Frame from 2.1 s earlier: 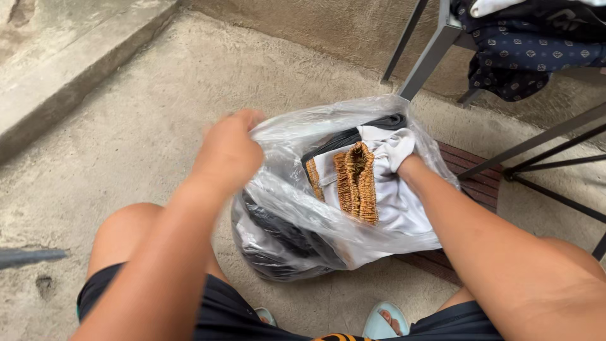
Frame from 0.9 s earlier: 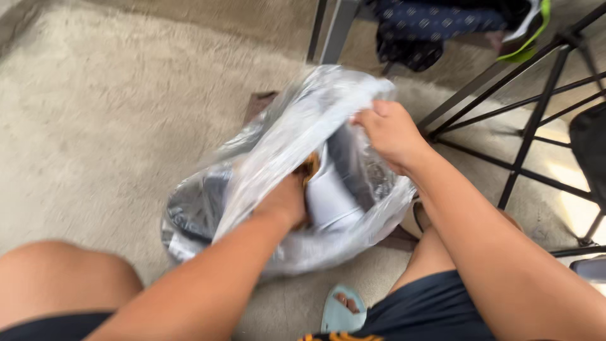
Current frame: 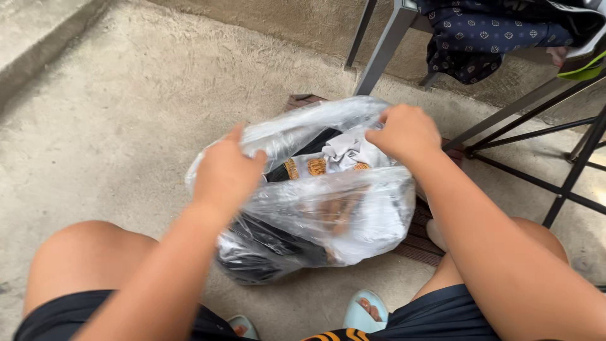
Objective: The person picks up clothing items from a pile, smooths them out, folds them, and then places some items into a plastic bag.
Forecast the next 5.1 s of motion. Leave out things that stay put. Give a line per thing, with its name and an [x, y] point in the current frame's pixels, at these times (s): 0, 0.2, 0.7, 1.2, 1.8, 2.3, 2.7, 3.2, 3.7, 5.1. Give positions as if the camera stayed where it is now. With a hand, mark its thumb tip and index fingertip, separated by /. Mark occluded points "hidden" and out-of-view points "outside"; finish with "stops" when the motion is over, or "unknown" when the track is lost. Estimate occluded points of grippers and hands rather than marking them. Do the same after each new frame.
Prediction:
clear plastic bag: [308, 194] [315, 193] [305, 195] [298, 193] [296, 204] [296, 204] [296, 204] [296, 204] [296, 204] [250, 199]
stack of folded white and navy clothes: [497, 33] [497, 33] [497, 33] [497, 33] [497, 33] [497, 33] outside outside [427, 174] [229, 210]
left hand: [264, 154]/[243, 127] [303, 204]/[302, 192] [277, 233]/[256, 232] [244, 232]/[258, 228] [274, 236]/[257, 208] [359, 151]/[327, 158] [455, 112]/[442, 126] [402, 28]/[442, 58] [313, 52]/[317, 69] [80, 104]/[139, 106]
right hand: [374, 136]/[385, 129] [304, 183]/[307, 155] [275, 209]/[304, 152] [321, 179]/[315, 143] [281, 227]/[290, 174] [434, 49]/[445, 26] [498, 28]/outside outside [454, 117]/[449, 89] [283, 169]/[275, 179]

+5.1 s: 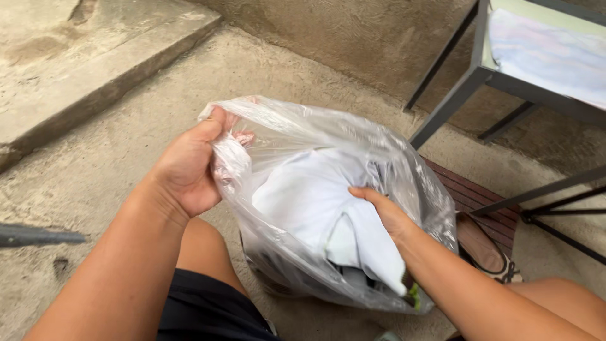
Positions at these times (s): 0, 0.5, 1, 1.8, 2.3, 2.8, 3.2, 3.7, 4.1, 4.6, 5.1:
clear plastic bag: [331, 208] [313, 202] [348, 198] [363, 229] [363, 229] [363, 229] [363, 229] [347, 224] [359, 215] [367, 216] [367, 216]
stack of folded white and navy clothes: [322, 213] [294, 203] [333, 223] [301, 210] [319, 206] stops
folded pastel white garment: [549, 57] [549, 57] [549, 57] [549, 57] [549, 57] [565, 68] [498, 114] [368, 150] [402, 231] [415, 221] [415, 221]
left hand: [226, 104]/[259, 113] [215, 103]/[244, 113] [284, 91]/[274, 99] [344, 262]/[330, 220] [439, 193]/[407, 173] [486, 181]/[465, 190] [410, 76]/[490, 111] [373, 162]/[379, 145] [392, 212]/[391, 218] [368, 260]/[370, 195] [331, 259]/[341, 193]
right hand: [348, 188]/[334, 196] [312, 202]/[328, 193] [280, 244]/[271, 212] [394, 232]/[386, 217] [520, 169]/[509, 151] [599, 87]/outside outside/[559, 78] [469, 209]/[465, 191] [506, 174]/[494, 175] [385, 260]/[388, 214] [373, 257]/[371, 209]

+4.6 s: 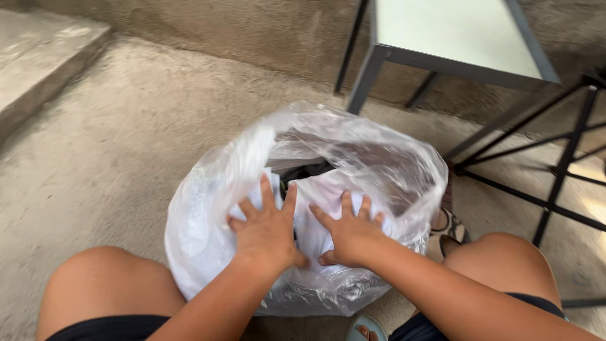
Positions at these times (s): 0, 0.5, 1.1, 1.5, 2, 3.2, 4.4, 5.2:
left hand: [297, 262]/[287, 191] [260, 273]/[257, 197] [332, 170]/[313, 148] outside outside unknown
right hand: [317, 255]/[312, 205] [312, 251]/[302, 202] [330, 142]/[332, 123] outside outside unknown

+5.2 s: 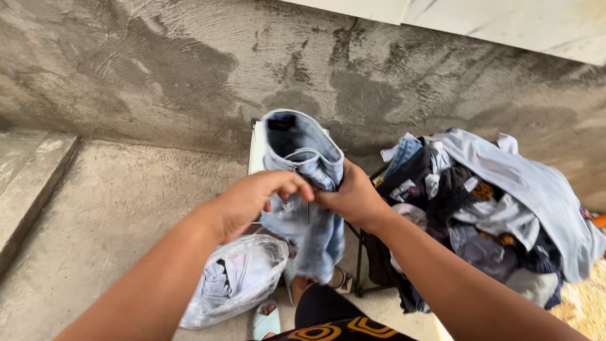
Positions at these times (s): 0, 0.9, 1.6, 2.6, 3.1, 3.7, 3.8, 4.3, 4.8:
light blue denim shorts: [305, 189] [305, 150] [313, 155] stops
white shirt with black collar and blue cuffs: [521, 189] [521, 189] [521, 189] [480, 163] [387, 145] [384, 138] [366, 136] [332, 199] [317, 185]
left hand: [291, 187]/[305, 197] [278, 168]/[265, 158] [341, 211]/[335, 199] [484, 172]/[477, 174] [396, 129]/[378, 87] [236, 155]/[229, 123] [199, 129]/[194, 117] [218, 211]/[217, 193] [224, 176]/[269, 189]
right hand: [308, 195]/[309, 162] [327, 172]/[330, 161] [511, 198]/[522, 193] [472, 191]/[466, 178] [387, 161]/[377, 139] [558, 47]/[534, 53] [548, 71]/[526, 74] [447, 181]/[444, 144] [404, 178]/[384, 188]

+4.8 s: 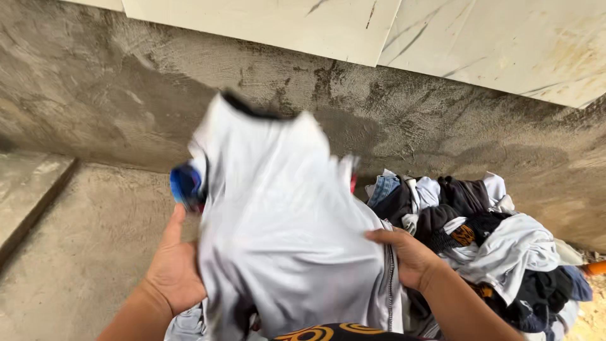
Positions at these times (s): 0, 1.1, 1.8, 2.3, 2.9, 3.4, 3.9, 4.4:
white shirt with black collar and blue cuffs: [284, 223] [265, 241] [266, 237] [278, 216] [287, 198] [292, 198] stops
light gray pants with black waistband: [497, 248] [497, 248] [497, 248] [497, 248] [497, 248] [497, 248] [497, 248] [517, 252]
left hand: [189, 208]/[237, 223] [144, 239]/[155, 241] [175, 177]/[165, 180] [261, 194]/[261, 186] [272, 206]/[273, 206] [277, 215]/[274, 206] [313, 255]/[314, 248] [396, 293]/[386, 257]
right hand: [378, 223]/[359, 231] [400, 193]/[387, 197] [366, 191]/[357, 195] [303, 188]/[307, 173] [333, 217]/[325, 207] [324, 213]/[327, 197] [470, 258]/[523, 265] [494, 250]/[485, 252]

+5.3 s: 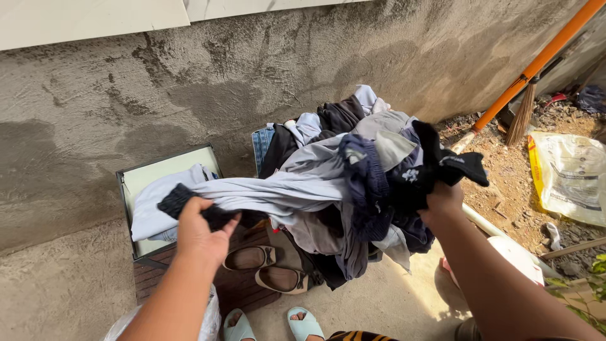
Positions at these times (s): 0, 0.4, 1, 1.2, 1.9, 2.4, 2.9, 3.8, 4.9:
light gray pants with black waistband: [265, 194] [216, 176] [120, 228] [92, 272] [203, 300] outside outside outside outside
bunch of navy and black clothes: [402, 185] [362, 186] [389, 140] [376, 164] [373, 154] stops
left hand: [209, 200]/[209, 196] [146, 162]/[150, 144] outside outside [154, 264]/[90, 198] outside outside outside outside
right hand: [439, 168]/[430, 167] [352, 202]/[379, 152] [396, 134]/[402, 123] [368, 172]/[366, 144] [210, 264]/[189, 238] outside outside [112, 338]/[101, 322] [310, 204]/[280, 199]

